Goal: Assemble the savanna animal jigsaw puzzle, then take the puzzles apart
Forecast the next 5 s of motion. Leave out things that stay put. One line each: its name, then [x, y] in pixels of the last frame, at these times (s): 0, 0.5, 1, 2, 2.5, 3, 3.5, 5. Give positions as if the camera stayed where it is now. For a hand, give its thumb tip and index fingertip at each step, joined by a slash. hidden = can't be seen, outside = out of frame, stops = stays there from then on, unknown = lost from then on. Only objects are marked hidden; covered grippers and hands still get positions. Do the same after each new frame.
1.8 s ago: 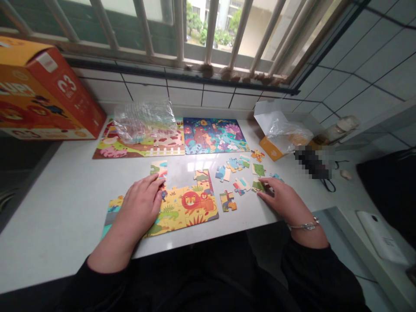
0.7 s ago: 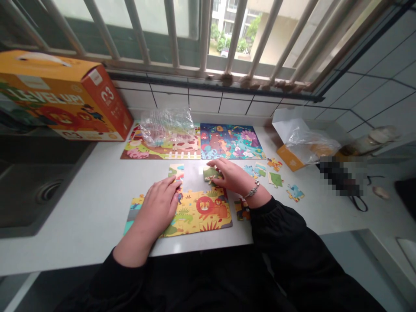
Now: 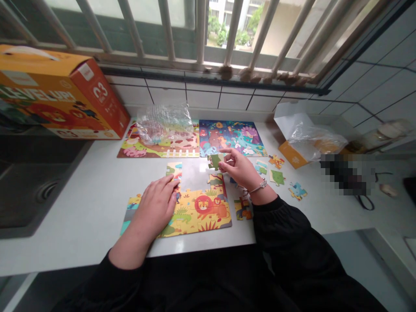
green tree puzzle piece with cream top: [214, 161] [215, 165] [213, 165] [210, 176] [212, 183] [208, 195] [203, 201] [207, 210]
green treetop corner puzzle piece: [278, 177] [278, 177] [278, 177] [278, 177] [278, 177] [278, 177] [278, 177] [214, 166]
left hand: [175, 193]/[180, 183] [175, 193]/[180, 183] [175, 192]/[180, 182] [176, 193]/[179, 184] [177, 193]/[179, 185] [203, 214]/[199, 183] [205, 211]/[200, 190] [207, 223]/[207, 202]
right hand: [219, 164]/[219, 154] [220, 167]/[214, 159] [218, 168]/[217, 157] [214, 173]/[212, 171] [214, 177]/[213, 174] [211, 187]/[212, 186] [217, 181]/[216, 181] [216, 166]/[213, 158]

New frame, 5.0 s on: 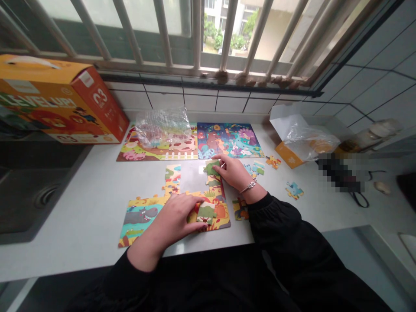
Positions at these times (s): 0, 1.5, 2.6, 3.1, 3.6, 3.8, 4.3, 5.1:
blue and green edge puzzle piece: [259, 168] [259, 168] [259, 168] [259, 168] [259, 168] [259, 168] [262, 168] [206, 173]
light blue and yellow puzzle piece: [294, 190] [294, 190] hidden hidden [295, 188] [290, 189] [284, 190] [284, 190]
right hand: [214, 167]/[212, 160] [214, 171]/[212, 168] [274, 157]/[271, 157] [288, 171]/[285, 169] [288, 193]/[292, 182] [283, 193]/[285, 181] [262, 175]/[260, 165] [214, 179]/[208, 155]

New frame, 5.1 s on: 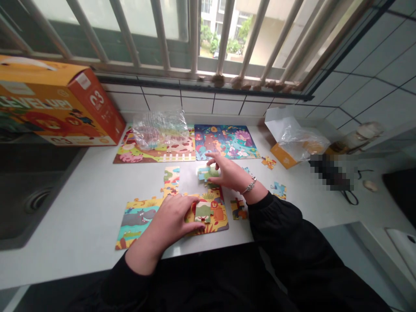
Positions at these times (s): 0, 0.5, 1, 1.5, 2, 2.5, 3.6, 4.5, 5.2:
rainbow and cloud puzzle piece: [252, 193] [252, 193] [252, 193] [252, 193] [252, 193] [252, 193] [253, 193] [187, 174] [181, 174]
left hand: [204, 225]/[201, 204] [203, 225]/[200, 204] [203, 225]/[201, 204] [203, 224]/[200, 203] [202, 223]/[198, 204] [205, 231]/[198, 209] [205, 226]/[197, 211] [173, 174]/[173, 170] [173, 175]/[173, 170]
right hand: [211, 180]/[205, 157] [203, 179]/[199, 162] [202, 179]/[202, 175] [213, 171]/[202, 172] [218, 165]/[210, 166] [281, 174]/[279, 170] [254, 200]/[254, 184] [191, 180]/[184, 168] [190, 179]/[184, 170]

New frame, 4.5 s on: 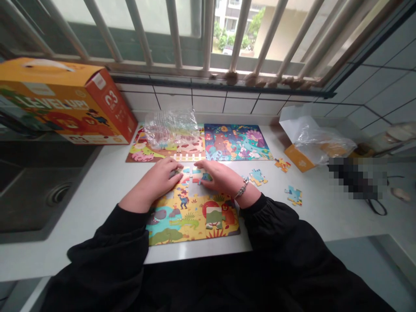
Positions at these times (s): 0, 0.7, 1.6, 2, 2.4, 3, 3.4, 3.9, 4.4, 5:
left hand: [183, 175]/[184, 171] [184, 175]/[184, 171] [188, 177]/[189, 176] [193, 180]/[192, 172] [185, 177]/[189, 173] [186, 177]/[191, 177] [194, 180]/[198, 176] [194, 180]/[199, 180] stops
right hand: [202, 181]/[194, 168] [201, 180]/[195, 171] [200, 179]/[195, 172] [200, 180]/[194, 171] [200, 180]/[195, 182] [210, 181]/[207, 170] [209, 184]/[206, 170] [210, 182]/[205, 166] [209, 184]/[207, 173] [209, 182]/[207, 176]

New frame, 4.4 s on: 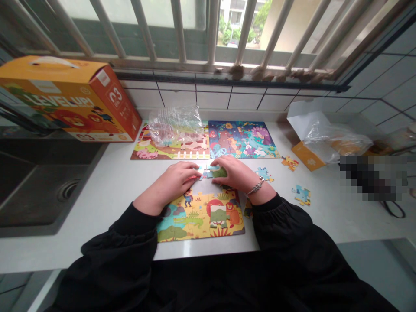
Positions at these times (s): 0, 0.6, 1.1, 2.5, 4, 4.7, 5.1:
left hand: [197, 178]/[202, 178] [195, 176]/[201, 176] [155, 147]/[160, 146] [161, 148]/[166, 149] [168, 155]/[173, 156] [139, 143]/[154, 148] [152, 145]/[162, 151]
right hand: [213, 181]/[211, 170] [213, 179]/[211, 173] [246, 143]/[242, 145] [245, 143]/[241, 146] [241, 145]/[237, 148] stops

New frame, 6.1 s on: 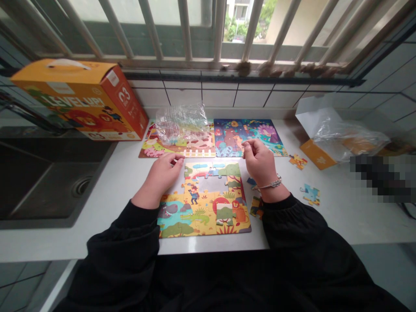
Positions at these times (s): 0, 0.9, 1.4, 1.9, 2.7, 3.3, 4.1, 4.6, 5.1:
rainbow and cloud puzzle piece: [205, 169] [205, 169] [202, 169] [202, 167] [201, 169] [196, 161] [192, 169] stops
cream and green edge puzzle piece: [190, 169] [190, 169] [189, 169] [189, 166] [187, 167] [181, 161] [177, 167] stops
left hand: [182, 160]/[185, 160] [188, 164]/[187, 161] [196, 175]/[189, 165] [195, 170]/[191, 160] [202, 173]/[197, 171] [195, 165]/[191, 160] [186, 171]/[184, 166] [185, 170]/[182, 166] [185, 169]/[181, 163]
right hand: [246, 145]/[242, 147] [243, 146]/[239, 149] [207, 178]/[205, 165] [210, 175]/[203, 163] [207, 174]/[205, 172] [199, 198]/[193, 197] [197, 200]/[193, 197] [197, 200]/[189, 184] [195, 203]/[187, 183]

